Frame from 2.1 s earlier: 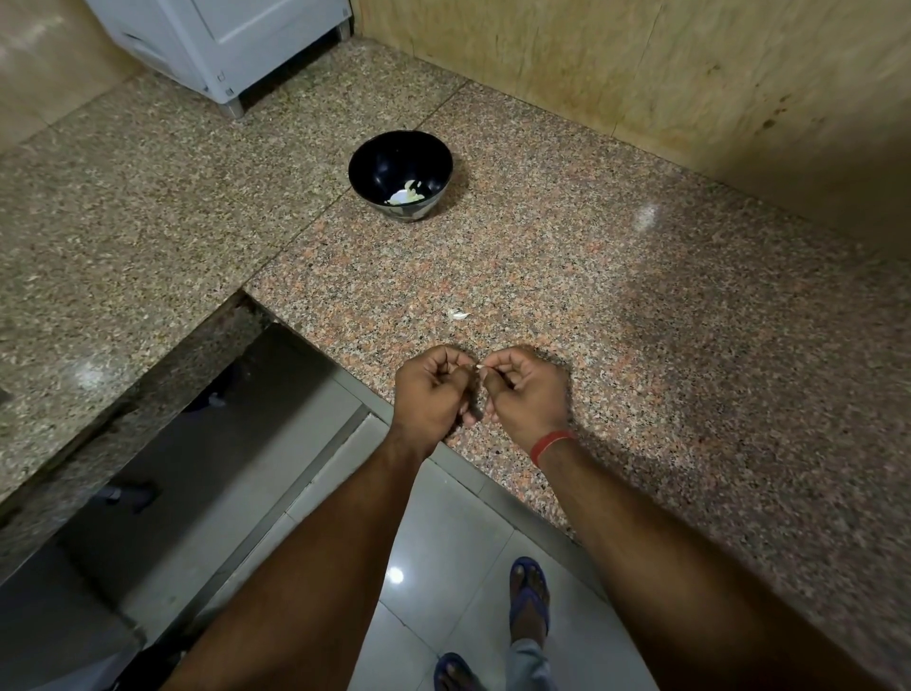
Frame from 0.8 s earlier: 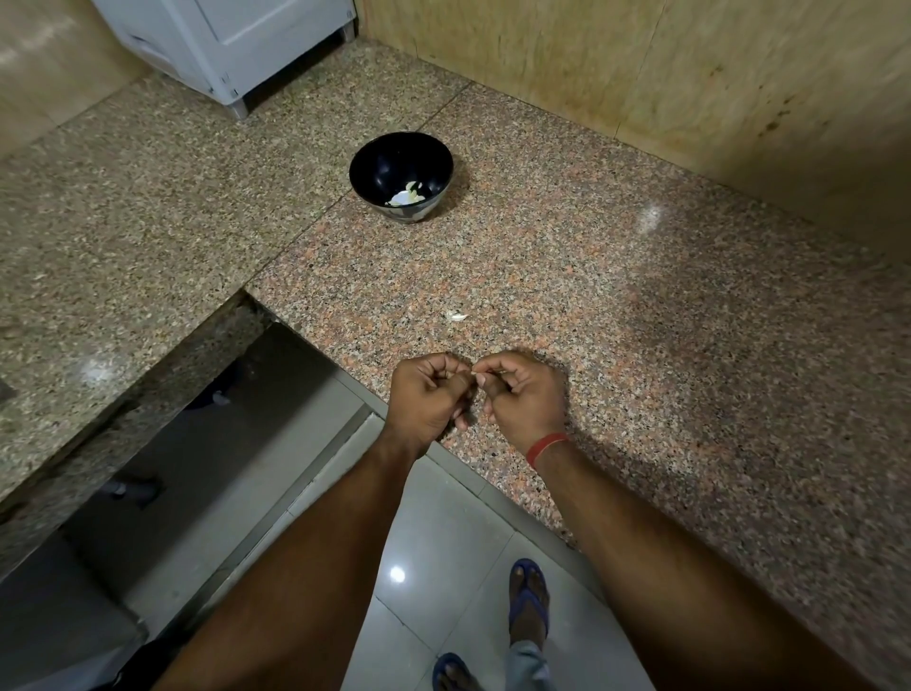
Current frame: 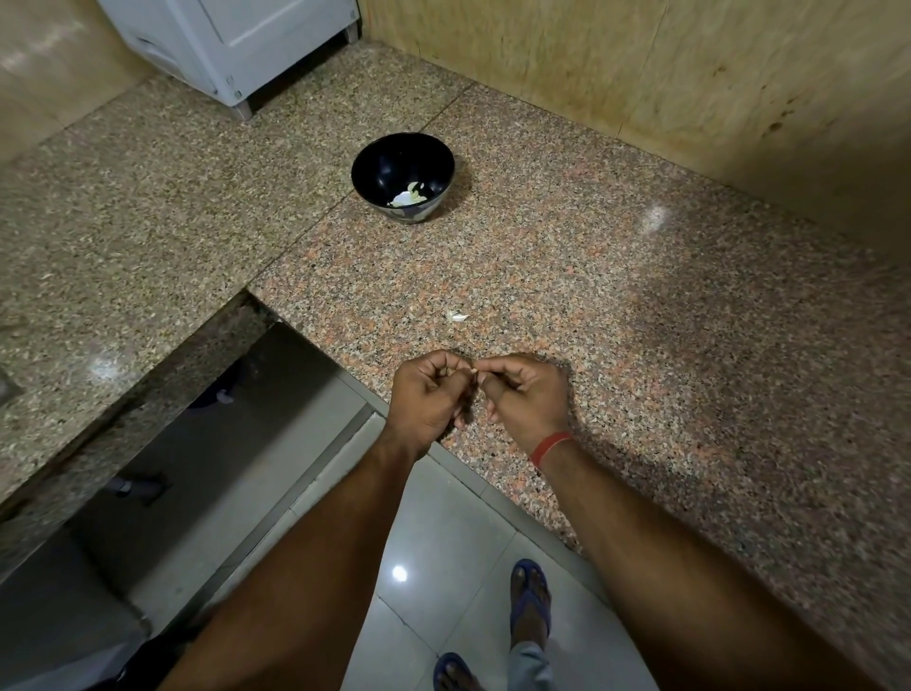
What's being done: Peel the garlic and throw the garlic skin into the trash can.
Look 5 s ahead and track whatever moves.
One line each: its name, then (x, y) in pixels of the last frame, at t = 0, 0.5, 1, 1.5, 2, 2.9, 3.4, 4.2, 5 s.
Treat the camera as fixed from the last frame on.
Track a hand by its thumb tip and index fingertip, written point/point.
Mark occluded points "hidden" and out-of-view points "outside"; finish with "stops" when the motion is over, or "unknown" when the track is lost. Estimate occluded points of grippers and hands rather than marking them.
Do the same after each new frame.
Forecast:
small garlic clove: (474, 370) (478, 371) (477, 368) (478, 370) (478, 370) (476, 370) (488, 362) (502, 349) (493, 372)
right hand: (482, 377)/(478, 364) (488, 370)/(482, 365) (489, 367)/(485, 362) (488, 371)/(484, 366) (489, 373)/(481, 370) (486, 372)/(477, 371) (492, 364)/(484, 361) (507, 353)/(500, 341) (509, 382)/(490, 368)

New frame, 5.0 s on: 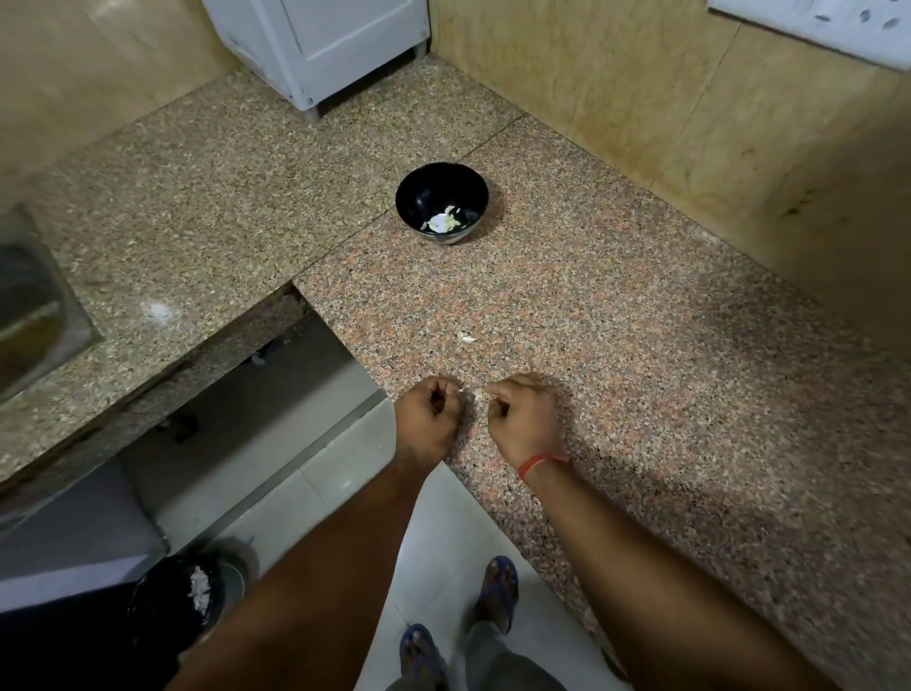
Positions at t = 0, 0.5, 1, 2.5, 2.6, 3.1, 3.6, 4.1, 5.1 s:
bunch of papery garlic skins: (461, 390) (444, 403) (398, 450) (115, 624) (135, 619) (158, 626) (143, 616) (130, 617) hidden
left hand: (455, 388)/(458, 398) (434, 406)/(441, 407) (403, 443)/(409, 454) (114, 635)/(118, 627) (131, 631)/(135, 621) (149, 633)/(150, 623) (144, 617)/(143, 610) (113, 629)/(130, 614) (49, 637)/(97, 615)
right hand: (499, 406)/(485, 391) (486, 412)/(466, 411) (456, 456)/(439, 456) (125, 614)/(105, 614) (141, 606)/(123, 610) (166, 618)/(144, 616) (125, 626)/(137, 589) (135, 608)/(127, 596) (121, 596)/(118, 575)

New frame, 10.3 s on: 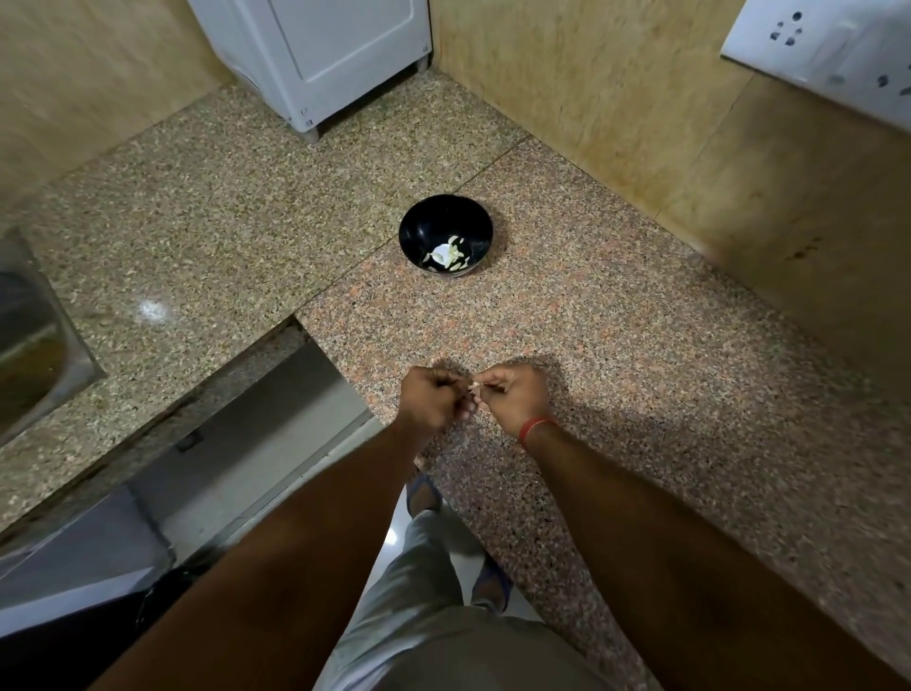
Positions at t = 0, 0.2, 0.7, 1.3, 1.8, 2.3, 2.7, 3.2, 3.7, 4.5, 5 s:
white garlic clove: (474, 386) (467, 383) (475, 401) (493, 432) (495, 429) (494, 437) (487, 441) (485, 441) (497, 432) stops
left hand: (464, 387)/(468, 401) (457, 383)/(462, 396) (475, 408)/(473, 428) (490, 443)/(493, 447) (496, 443)/(493, 449) (488, 444)/(490, 456) (487, 451)/(476, 459) (487, 447)/(482, 458) (490, 441)/(493, 458) (498, 449)/(498, 460) (497, 451)/(493, 462)
right hand: (485, 391)/(479, 380) (492, 388)/(485, 378) (492, 416)/(481, 398) (503, 440)/(503, 434) (509, 455)/(499, 434) (506, 451)/(497, 445) (517, 455)/(503, 460) (512, 451)/(502, 456) (507, 445)/(507, 434) (511, 456)/(506, 442) (508, 459)/(505, 446)

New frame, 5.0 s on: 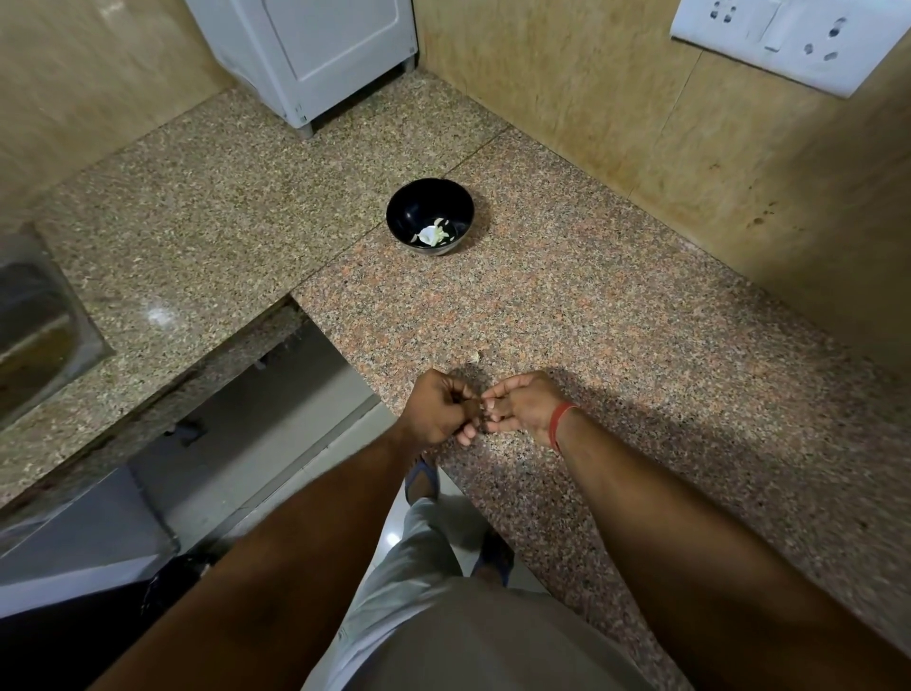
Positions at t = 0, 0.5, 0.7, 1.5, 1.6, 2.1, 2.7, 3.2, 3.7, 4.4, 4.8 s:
right hand: (489, 415)/(486, 404) (481, 407)/(478, 389) (484, 396)/(482, 384) (489, 408)/(484, 396) (489, 407)/(483, 396) (490, 407)/(483, 397) (488, 405)/(479, 397) (482, 400)/(477, 392) (481, 390)/(479, 386) stops

